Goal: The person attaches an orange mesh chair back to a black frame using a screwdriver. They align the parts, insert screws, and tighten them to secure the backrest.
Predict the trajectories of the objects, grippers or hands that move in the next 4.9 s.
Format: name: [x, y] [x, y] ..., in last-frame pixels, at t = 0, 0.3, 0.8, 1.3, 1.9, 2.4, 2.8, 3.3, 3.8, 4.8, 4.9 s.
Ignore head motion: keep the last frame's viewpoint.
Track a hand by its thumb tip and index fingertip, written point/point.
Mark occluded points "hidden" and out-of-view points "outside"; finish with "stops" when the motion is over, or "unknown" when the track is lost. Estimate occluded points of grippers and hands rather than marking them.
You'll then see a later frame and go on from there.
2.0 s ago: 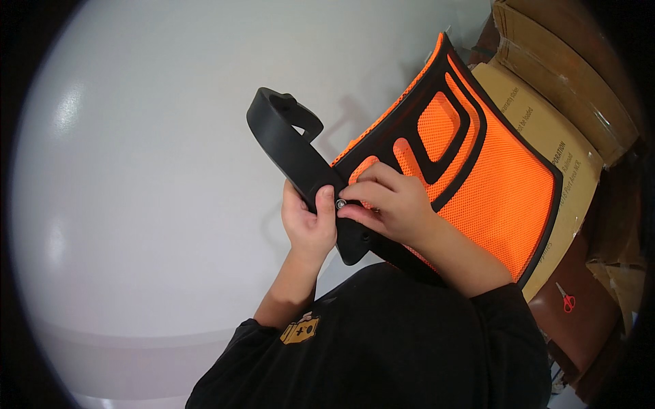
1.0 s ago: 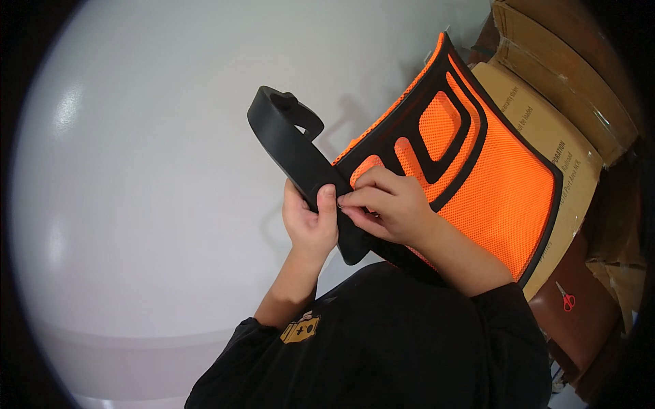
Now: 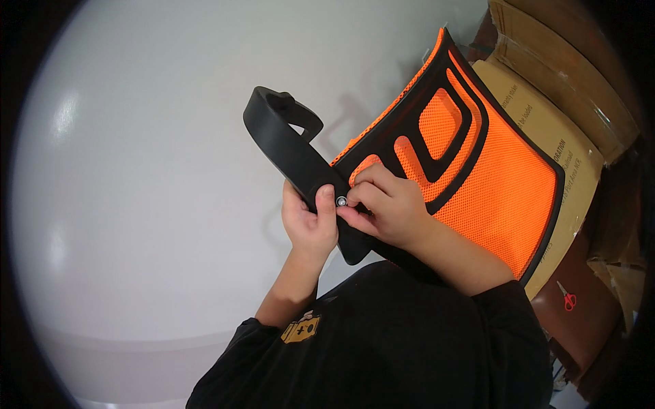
orange mesh chair backrest: [467, 166] [468, 162] [467, 163] [465, 163] [466, 165] [471, 164] [460, 155] [465, 151] stops
black plastic armrest frame: [297, 157] [299, 155] [295, 158] [293, 160] [293, 160] [293, 166] [275, 174] [293, 159] stops
silver screw with washer: [341, 201] [343, 201] [339, 202] [339, 203] [340, 202] [341, 207] [328, 213] [340, 200] stops
silver Allen key: hidden hidden hidden hidden hidden [357, 195] [333, 215] [347, 196] [351, 204] [344, 229] [338, 231]
left hand: [325, 186]/[312, 167] [327, 185]/[312, 164] [325, 185]/[311, 167] [324, 187]/[310, 168] [320, 186]/[312, 169] [324, 190]/[311, 173] [311, 195]/[297, 179] [324, 184]/[311, 167] unknown
right hand: [348, 211]/[352, 200] [352, 212]/[350, 199] [346, 213]/[350, 199] [345, 212]/[352, 200] [391, 181]/[379, 170] [369, 191]/[363, 172] [348, 203]/[342, 201] [359, 192]/[360, 191] [365, 201]/[360, 200] [353, 246]/[347, 217] [344, 248]/[342, 218]

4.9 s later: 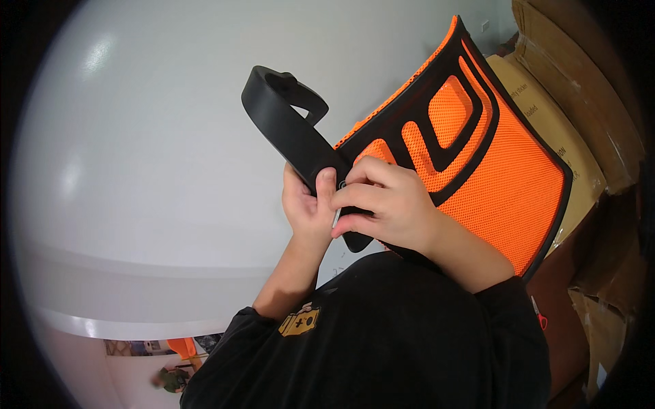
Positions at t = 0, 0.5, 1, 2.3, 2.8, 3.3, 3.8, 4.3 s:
orange mesh chair backrest: [473, 153] [475, 154] [477, 154] [481, 153] [483, 153] [485, 152] stops
silver Allen key: [337, 216] [343, 212] [342, 217] [348, 215] [348, 219] [337, 215] [333, 201] hidden
left hand: [325, 169]/[315, 150] [325, 171]/[315, 151] [311, 179]/[312, 154] [316, 171]/[289, 139] [323, 170]/[295, 142] [312, 174]/[292, 138] [299, 177]/[301, 141] [290, 168]/[301, 141]
right hand: [341, 234]/[343, 203] [359, 205]/[362, 173] [356, 209]/[366, 181] [366, 210]/[375, 178] [361, 228]/[352, 211] [348, 217]/[354, 204] [347, 203]/[358, 197] [348, 197]/[340, 185]

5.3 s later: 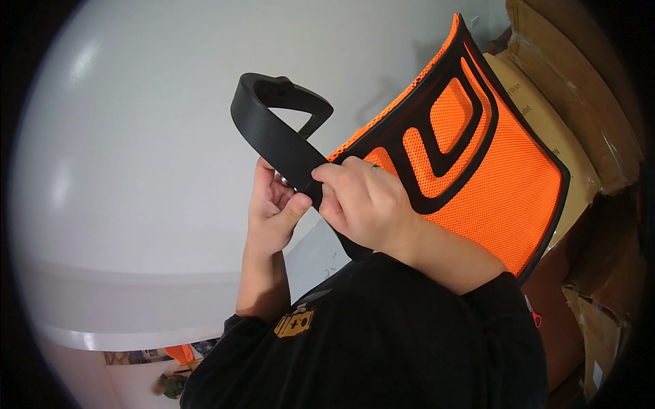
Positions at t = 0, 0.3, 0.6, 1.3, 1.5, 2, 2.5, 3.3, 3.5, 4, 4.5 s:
orange mesh chair backrest: [471, 155] [472, 155] [476, 155] [482, 163] [485, 161] [485, 159] [485, 156] [491, 157] stops
black plastic armrest frame: [286, 148] [287, 151] [292, 156] [283, 164] [289, 160] [285, 160] [282, 165] [287, 166] [285, 168] [291, 164] [291, 169]
silver screw with washer: hidden hidden [350, 201] [348, 211] hidden hidden hidden [355, 216] [356, 218] hidden hidden
silver Allen key: hidden hidden [359, 193] [353, 221] [335, 244] hidden hidden [364, 211] [373, 223] [326, 233] [343, 204]
left hand: [300, 191]/[286, 145] [311, 194]/[289, 142] [313, 199]/[289, 143] [308, 211]/[283, 152] [314, 209]/[286, 150] [308, 215]/[285, 150] [307, 214]/[286, 152] [309, 218]/[287, 156] [309, 220]/[289, 158] [316, 218]/[293, 154] [319, 223]/[294, 160]
right hand: [331, 186]/[325, 170] [338, 181]/[336, 166] [367, 197]/[367, 184] [372, 265]/[356, 239] [341, 260]/[333, 231] [321, 236]/[320, 222] [339, 208]/[321, 202] [366, 202]/[357, 189] [402, 227]/[393, 216] [335, 237]/[335, 221] [338, 217]/[336, 216]

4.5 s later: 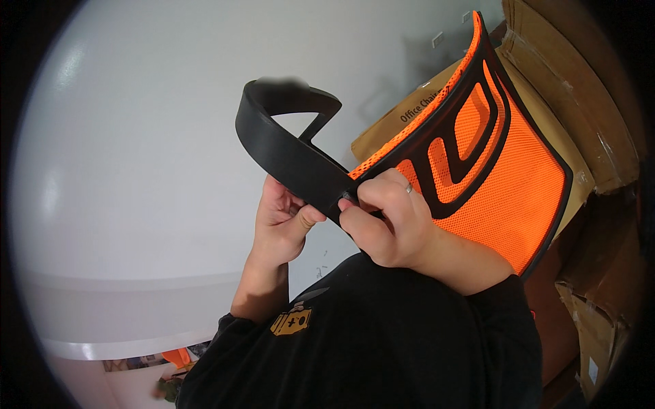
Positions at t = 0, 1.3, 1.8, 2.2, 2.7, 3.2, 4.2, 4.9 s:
orange mesh chair backrest: [487, 162] [487, 171] [488, 179] [467, 195] [419, 195] [430, 198] [429, 183] [411, 189]
black plastic armrest frame: [297, 165] [312, 163] [329, 152] [349, 144] [336, 131] [346, 135] [321, 165] [319, 210]
silver screw with washer: hidden [369, 211] [370, 209] [370, 199] [369, 188] [374, 205] [353, 212] [343, 226]
silver Allen key: [346, 198] [378, 223] [361, 236] [367, 204] [372, 189] [432, 194] [386, 226] [368, 226]
left hand: [323, 216]/[299, 156] [329, 208]/[314, 166] [340, 198]/[327, 158] [358, 200]/[348, 155] [349, 198]/[340, 160] [352, 194]/[343, 161] [324, 206]/[312, 167] [322, 226]/[317, 213]
right hand: [341, 210]/[339, 209] [381, 245]/[400, 236] [366, 250]/[363, 229] [356, 206]/[375, 198] [375, 197]/[363, 185] [443, 183]/[431, 177] [394, 227]/[395, 219] [373, 232]/[375, 228]

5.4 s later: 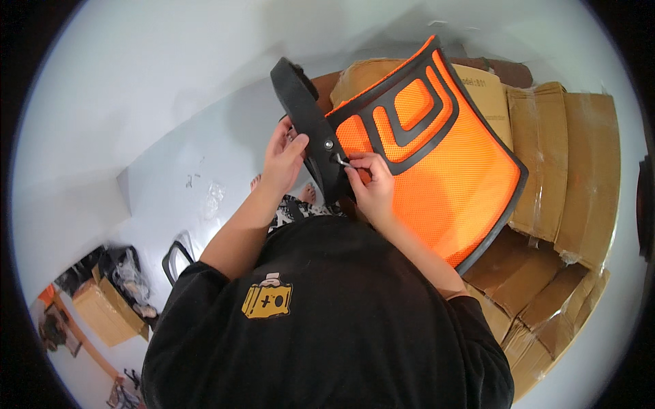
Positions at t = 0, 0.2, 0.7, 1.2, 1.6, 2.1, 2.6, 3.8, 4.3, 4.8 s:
orange mesh chair backrest: [438, 153] [437, 151] [428, 148] [422, 148] stops
black plastic armrest frame: [306, 112] [309, 113] [301, 103] [296, 108] [300, 106] [302, 104] stops
silver Allen key: [344, 163] [342, 162] [335, 153] [333, 153] [331, 147] [330, 144] [330, 142] [316, 152] [327, 158] [338, 163]
left hand: [304, 136]/[301, 114] [309, 139]/[304, 116] [311, 146]/[305, 123] [322, 159]/[312, 141] [324, 158]/[315, 140] [327, 159]/[317, 142] [327, 159]/[317, 140] [327, 163]/[319, 136] [327, 165]/[317, 137] [330, 160]/[319, 137]
right hand: [353, 165]/[357, 162] [348, 167]/[353, 163] [338, 160]/[344, 156] [336, 162]/[341, 158] [342, 154]/[345, 147] [342, 151]/[344, 145] [343, 145]/[344, 141] [311, 175]/[314, 168] [304, 149]/[301, 144] [339, 168]/[337, 165]

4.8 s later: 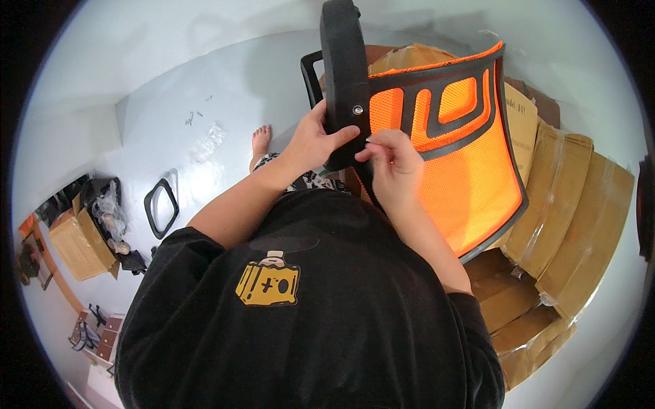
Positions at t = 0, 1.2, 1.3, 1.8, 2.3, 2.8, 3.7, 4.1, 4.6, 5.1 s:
black plastic armrest frame: [346, 60] [337, 69] [337, 69] [337, 66] [334, 66] [334, 66] [330, 61] [326, 59] [331, 66] [331, 64]
silver Allen key: [368, 140] [364, 105] [364, 106] [366, 106] [364, 109] [356, 127] [358, 101] [359, 86] [374, 107] [387, 124]
left hand: [356, 133]/[348, 103] [352, 127]/[348, 105] [352, 126]/[348, 104] [353, 126]/[347, 106] [352, 125]/[344, 106] [323, 108]/[340, 101] [287, 95]/[336, 103] [289, 94]/[337, 98] [320, 103]/[342, 98] [346, 128]/[344, 107]
right hand: [368, 145]/[368, 142] [385, 101]/[379, 95] [386, 100]/[380, 93] [396, 102]/[383, 99] [382, 112]/[377, 104] [355, 151]/[363, 127] [333, 109]/[344, 107] [363, 94]/[373, 89] [370, 272]/[370, 263] [400, 133]/[395, 126]

